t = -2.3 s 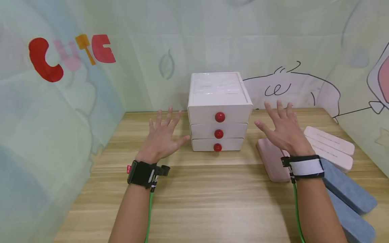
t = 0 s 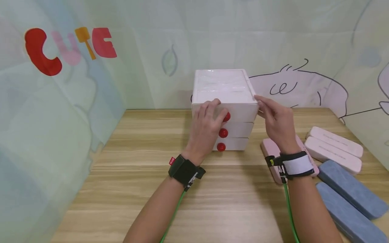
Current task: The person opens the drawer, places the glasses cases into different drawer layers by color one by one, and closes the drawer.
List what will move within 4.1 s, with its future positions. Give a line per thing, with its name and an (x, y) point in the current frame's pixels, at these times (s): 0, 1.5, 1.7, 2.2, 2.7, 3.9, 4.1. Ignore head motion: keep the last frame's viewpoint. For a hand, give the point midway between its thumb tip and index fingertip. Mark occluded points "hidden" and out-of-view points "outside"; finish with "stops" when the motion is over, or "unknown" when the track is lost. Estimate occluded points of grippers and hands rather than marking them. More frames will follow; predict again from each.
white top drawer with red knob: (226, 113) (227, 116) (227, 117) (227, 118) (227, 119) (228, 123) (228, 123)
left hand: (215, 115) (221, 122) (221, 123) (221, 125) (221, 128) (223, 138) (224, 139)

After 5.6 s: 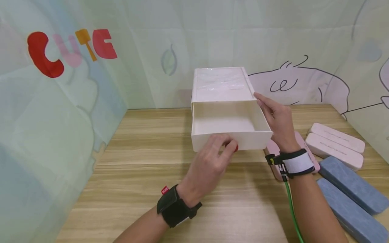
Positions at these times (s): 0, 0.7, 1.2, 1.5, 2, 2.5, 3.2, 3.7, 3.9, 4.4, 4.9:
white top drawer with red knob: (230, 126) (232, 129) (232, 131) stops
left hand: (227, 148) (228, 152) (230, 158) (231, 159) (232, 160) (231, 159) stops
right hand: (248, 98) (248, 98) (248, 98) (248, 98) (253, 100) (270, 123) (269, 154) (268, 157) (267, 158) (264, 151) (264, 153)

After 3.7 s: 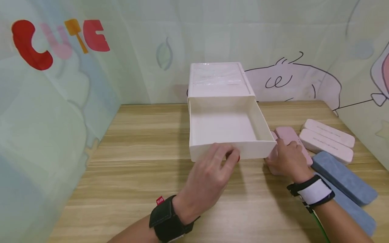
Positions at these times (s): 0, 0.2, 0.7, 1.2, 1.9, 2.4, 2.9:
pink glasses case: (275, 155) (275, 155) (275, 156) (275, 156) (278, 147) (284, 133) (289, 125)
right hand: (263, 152) (262, 154) (260, 147) (260, 149) (264, 143) (275, 131) (284, 125)

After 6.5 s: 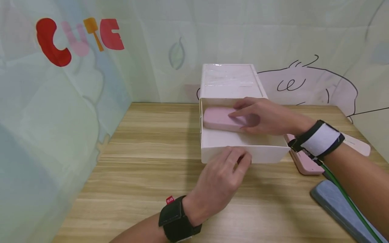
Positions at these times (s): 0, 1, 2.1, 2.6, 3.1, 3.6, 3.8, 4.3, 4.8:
pink glasses case: (305, 156) (305, 156) (305, 156) (305, 156) (304, 153) (305, 153) (305, 153) (301, 147) (301, 136)
right hand: (228, 123) (229, 114) (270, 106) (285, 126) (291, 142) (289, 149) (288, 146) (286, 141) (289, 133)

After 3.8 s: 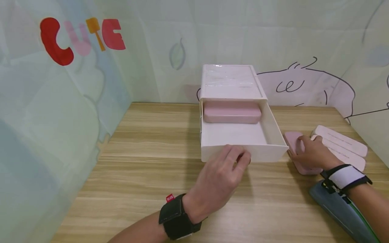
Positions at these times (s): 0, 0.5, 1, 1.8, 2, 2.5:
pink glasses case: (303, 153) (299, 147) (299, 136) (299, 119) (300, 115) (296, 109)
right hand: (286, 147) (284, 141) (288, 133) (290, 120) (290, 116) (285, 111)

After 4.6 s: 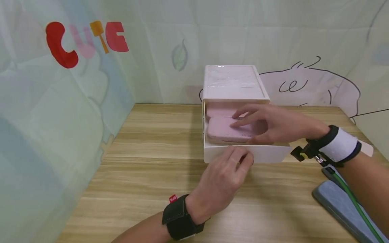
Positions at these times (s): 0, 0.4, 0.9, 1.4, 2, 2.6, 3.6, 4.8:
white top drawer with red knob: (243, 135) (243, 135) (243, 134) (243, 135) (243, 132) (242, 131) (240, 127) (239, 119)
left hand: (240, 159) (240, 158) (241, 158) (241, 158) (240, 156) (240, 151) (236, 141) (231, 130)
right hand: (233, 135) (233, 137) (232, 138) (252, 97) (256, 96) stops

